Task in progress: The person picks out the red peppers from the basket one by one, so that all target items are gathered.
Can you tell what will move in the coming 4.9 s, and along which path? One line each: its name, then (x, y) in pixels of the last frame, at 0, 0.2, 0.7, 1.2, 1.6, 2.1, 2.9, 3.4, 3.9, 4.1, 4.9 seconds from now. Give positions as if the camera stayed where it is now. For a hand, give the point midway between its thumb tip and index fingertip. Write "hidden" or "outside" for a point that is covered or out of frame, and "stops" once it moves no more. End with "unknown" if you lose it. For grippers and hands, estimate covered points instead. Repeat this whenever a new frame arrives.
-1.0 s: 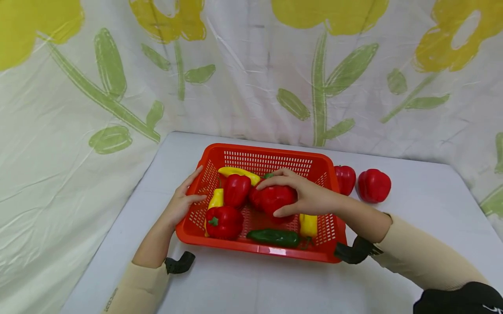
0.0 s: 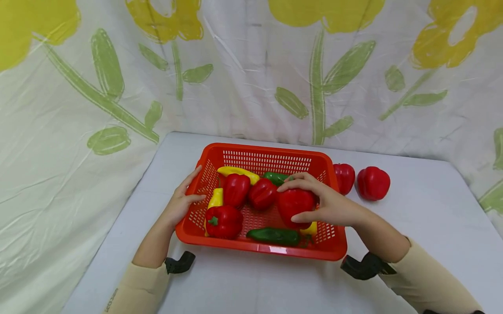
red bell pepper: (296, 208) (301, 209) (318, 210) (341, 210) (355, 209) (367, 211) (362, 216) (357, 217) (353, 219) stops
right hand: (283, 205) (290, 206) (309, 210) (331, 208) (345, 205) (360, 206) (354, 211) (346, 211) (341, 213) (340, 213) (341, 209)

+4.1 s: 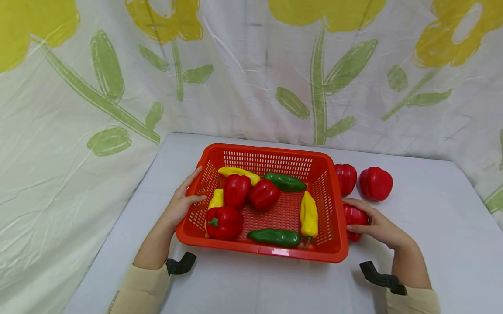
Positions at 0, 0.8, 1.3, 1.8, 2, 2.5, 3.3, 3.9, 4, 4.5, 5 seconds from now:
right hand: (342, 215) (343, 210) (342, 209) (358, 205) (360, 203) (359, 192) (324, 187) (298, 192) (293, 194) (276, 200) (256, 211)

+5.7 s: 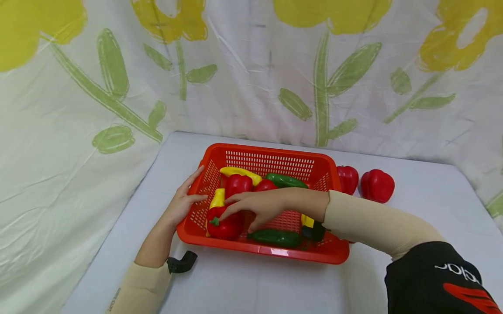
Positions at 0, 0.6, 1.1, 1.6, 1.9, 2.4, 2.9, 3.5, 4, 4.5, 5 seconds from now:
red bell pepper: (225, 222) (225, 222) (222, 224) (221, 224) (220, 222) (221, 219) (224, 216) (227, 211) (234, 205) (247, 202) (263, 199)
right hand: (231, 229) (220, 239) (216, 241) (212, 241) (211, 238) (213, 233) (215, 227) (215, 221) (222, 212) (234, 209) (249, 202)

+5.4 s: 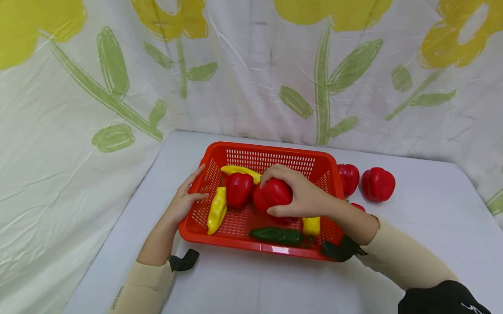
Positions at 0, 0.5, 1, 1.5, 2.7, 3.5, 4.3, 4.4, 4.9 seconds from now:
red bell pepper: (274, 198) (296, 200) (318, 198) (340, 204) (389, 218) (405, 222) (396, 225) (394, 226) (389, 226)
right hand: (261, 199) (282, 197) (306, 192) (327, 197) (377, 209) (392, 211) (387, 213) (385, 213) (382, 212)

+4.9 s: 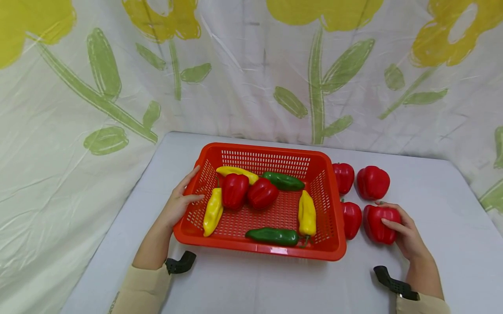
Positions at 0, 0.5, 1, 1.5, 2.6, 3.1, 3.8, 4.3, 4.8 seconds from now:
red bell pepper: (383, 224) (382, 223) (381, 223) (389, 210) stops
right hand: (377, 210) (381, 207) (389, 207) (402, 197) (340, 166) (309, 158) (274, 170) (253, 181) (247, 188)

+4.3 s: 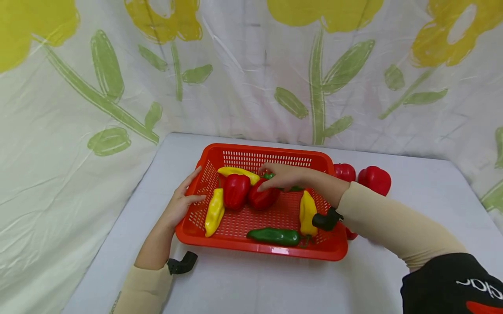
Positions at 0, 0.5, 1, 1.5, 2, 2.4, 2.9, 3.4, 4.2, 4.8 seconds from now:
red bell pepper: (263, 195) (264, 195) (262, 195) (260, 195) (260, 195) (261, 196) (264, 197) (266, 194) (273, 194) (287, 196)
right hand: (254, 182) (248, 189) (249, 193) (246, 197) (247, 195) (247, 196) (250, 196) (254, 198) (256, 196) (270, 196)

